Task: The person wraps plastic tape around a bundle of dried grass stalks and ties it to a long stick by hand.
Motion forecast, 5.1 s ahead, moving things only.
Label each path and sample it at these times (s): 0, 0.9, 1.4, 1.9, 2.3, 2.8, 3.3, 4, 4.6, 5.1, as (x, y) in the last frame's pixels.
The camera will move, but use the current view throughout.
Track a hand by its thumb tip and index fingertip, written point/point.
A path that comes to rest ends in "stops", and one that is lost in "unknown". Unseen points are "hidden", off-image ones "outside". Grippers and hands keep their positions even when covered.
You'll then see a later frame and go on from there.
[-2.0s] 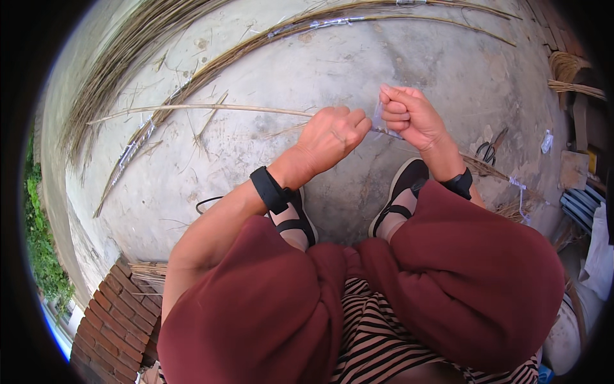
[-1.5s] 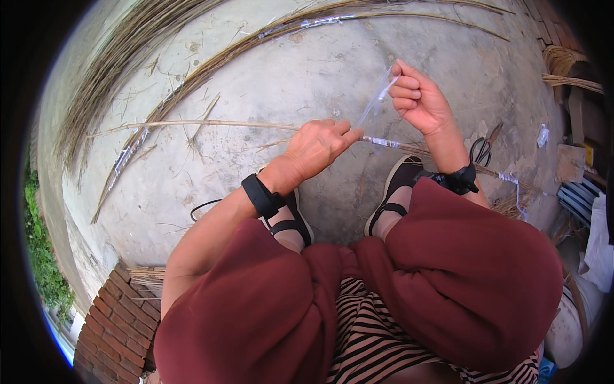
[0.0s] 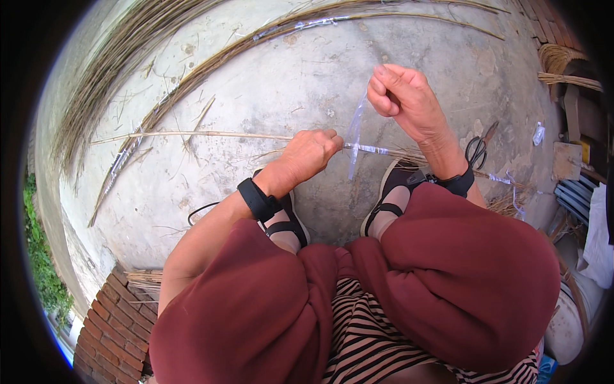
long stick with dried grass bundle: (365, 148) (351, 136) (367, 134) (352, 132) (364, 128) (351, 139) (349, 136) (365, 135) (370, 142) (354, 146)
plastic tape strip: (357, 120) (349, 76) (367, 93) (355, 100) (376, 144) (339, 118) (369, 86) (343, 143) (358, 110) (363, 114)
left hand: (335, 143)/(332, 142) (333, 139)/(330, 136) (344, 135)/(344, 134) (334, 134)/(332, 131) (336, 132)/(338, 130) (332, 140)/(345, 131) (329, 138)/(327, 135) (337, 134)/(336, 132) (335, 143)/(343, 134) (328, 149)/(330, 144)
right hand: (373, 86)/(378, 111) (368, 138)/(362, 135) (340, 143)/(332, 127) (349, 142)/(357, 160) (372, 104)/(373, 119) (362, 98)/(355, 107) (372, 146)/(358, 130) (339, 152)/(341, 168) (367, 79)/(359, 97) (413, 72)/(394, 65)

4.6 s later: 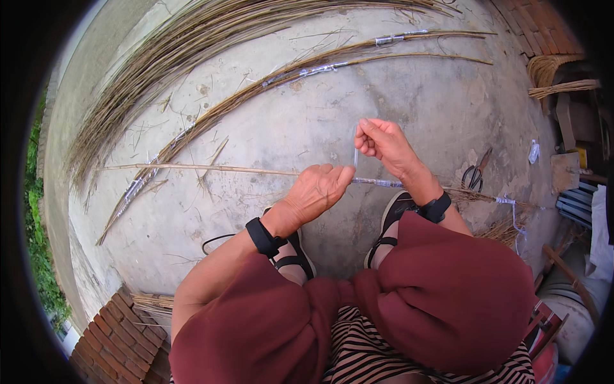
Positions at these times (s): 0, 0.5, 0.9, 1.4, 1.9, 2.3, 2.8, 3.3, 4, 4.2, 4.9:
long stick with dried grass bundle: (368, 181) (355, 186) (366, 170) (363, 171) (368, 179) (362, 173) (371, 161) (369, 171) (355, 162) (365, 162) (368, 173)
plastic tape strip: (356, 154) (360, 157) (393, 150) (348, 190) (373, 153) (349, 149) (350, 169) (350, 151) (331, 187) (347, 160) (365, 154)
left hand: (337, 183)/(344, 175) (331, 190)/(333, 185) (342, 168)/(339, 165) (340, 172)/(339, 169) (339, 181)/(337, 179) (335, 172)/(334, 172) (343, 161)/(340, 157) (337, 168)/(339, 168) (333, 163)/(328, 161) (338, 161)/(335, 158) (343, 172)/(345, 168)
right hand: (362, 125)/(356, 142) (402, 115)/(385, 110) (355, 191)/(359, 159) (353, 200)/(354, 212) (363, 138)/(357, 151) (367, 126)/(355, 134) (344, 180)/(337, 175) (359, 151)/(355, 161) (376, 160)/(366, 143) (348, 194)/(343, 175) (369, 139)/(363, 153)

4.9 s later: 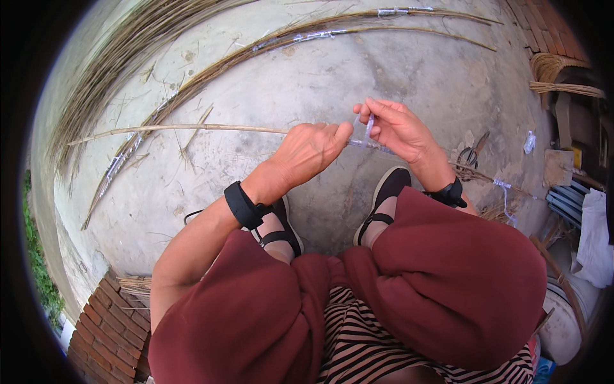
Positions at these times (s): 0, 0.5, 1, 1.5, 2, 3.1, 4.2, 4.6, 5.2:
long stick with dried grass bundle: (365, 144) (362, 139) (361, 137) (360, 140) (358, 139) (361, 153) (350, 138) (354, 144) (340, 139)
plastic tape strip: (363, 123) (342, 92) (343, 133) (343, 145) (334, 150) (348, 131) (330, 152) (345, 125) (330, 137)
left hand: (337, 141)/(339, 137) (331, 131)/(333, 127) (331, 132)/(330, 129) (330, 143)/(338, 129) (317, 147)/(326, 130) (324, 153)/(330, 149) (323, 137)/(326, 134) (322, 144)/(329, 137) (320, 141)/(322, 135)
right hand: (368, 107)/(362, 122) (402, 83)/(385, 67) (343, 165)/(339, 134) (341, 150)/(342, 170) (347, 148)/(350, 168) (359, 100)/(355, 112) (331, 164)/(329, 173) (358, 112)/(352, 123) (360, 134)/(348, 125)

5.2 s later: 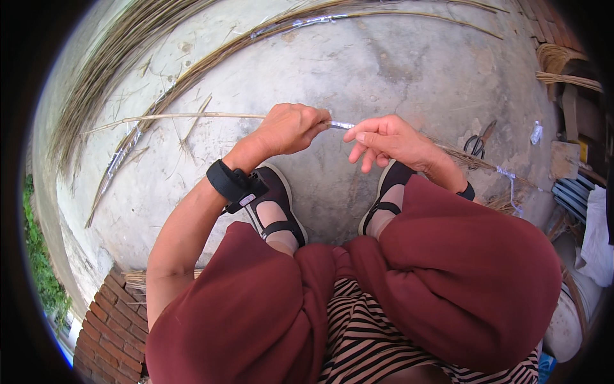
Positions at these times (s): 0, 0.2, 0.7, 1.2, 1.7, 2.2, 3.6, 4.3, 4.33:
long stick with dried grass bundle: (345, 126) (360, 127) (356, 124) (351, 116) (353, 110) (359, 121) (356, 124) (351, 112) (350, 112)
plastic tape strip: (335, 124) (344, 125) (345, 121) (345, 114) (343, 121) (341, 136) (344, 122) (340, 112) (340, 112)
left hand: (325, 127)/(326, 122) (331, 126)/(330, 123) (326, 126)/(332, 118) (333, 141)/(333, 118) (340, 116)/(343, 99) (344, 123)/(344, 108) (341, 120)/(346, 105) (337, 114)/(342, 119) (337, 114)/(342, 119)
right hand: (366, 120)/(353, 111) (338, 161)/(332, 139) (352, 132)/(353, 144) (353, 119)/(354, 129) (350, 143)/(357, 143) (347, 156)/(359, 155) (344, 112)/(347, 114) (341, 118)/(341, 109) (340, 118)/(341, 109)

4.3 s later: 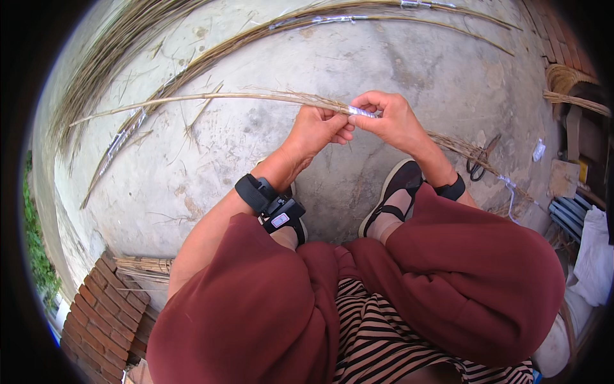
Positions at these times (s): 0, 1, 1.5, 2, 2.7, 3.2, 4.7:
long stick with dried grass bundle: (363, 113) (355, 113) (351, 115) (350, 113) (346, 112) (346, 112) (343, 123)
plastic tape strip: (352, 112) (349, 119) (344, 118) (343, 115) (338, 112) stops
left hand: (349, 113)/(354, 120) (345, 121)/(351, 127) (344, 125)/(346, 126) (337, 120)/(343, 119) (334, 114)/(338, 118) (328, 117)/(329, 121) (323, 120)/(317, 116)
right hand: (353, 118)/(354, 109) (355, 118)/(347, 108) (351, 120)/(347, 111) (349, 116)/(348, 108) (343, 114)/(341, 108) (343, 113)/(339, 106) (338, 101)/(334, 107)

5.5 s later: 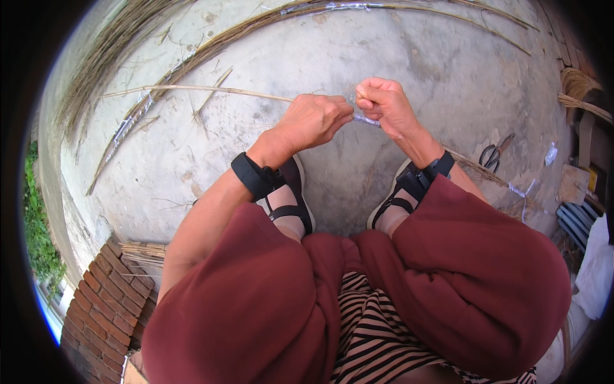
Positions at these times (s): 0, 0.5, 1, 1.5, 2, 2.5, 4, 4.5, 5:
long stick with dried grass bundle: (365, 119) (362, 127) (364, 125) (369, 121) (374, 127) stops
plastic tape strip: (354, 104) (354, 118) (355, 112) (357, 104) (363, 109) (366, 112) (367, 119) (363, 110) (366, 117)
left hand: (348, 119)/(345, 116) (347, 124)/(335, 127) (350, 121)/(345, 123) (356, 108)/(354, 105) (361, 106)/(359, 102) (358, 113)/(359, 107) (357, 101)/(353, 104) (361, 103)/(359, 104) (355, 121)/(359, 113)
right hand: (362, 92)/(362, 100) (349, 107)/(352, 118) (361, 86)/(361, 97) (359, 94)/(355, 97) (364, 94)/(357, 99) (373, 111)/(369, 109) (378, 112)/(376, 113) (370, 109)/(368, 106) (370, 107)/(365, 110)

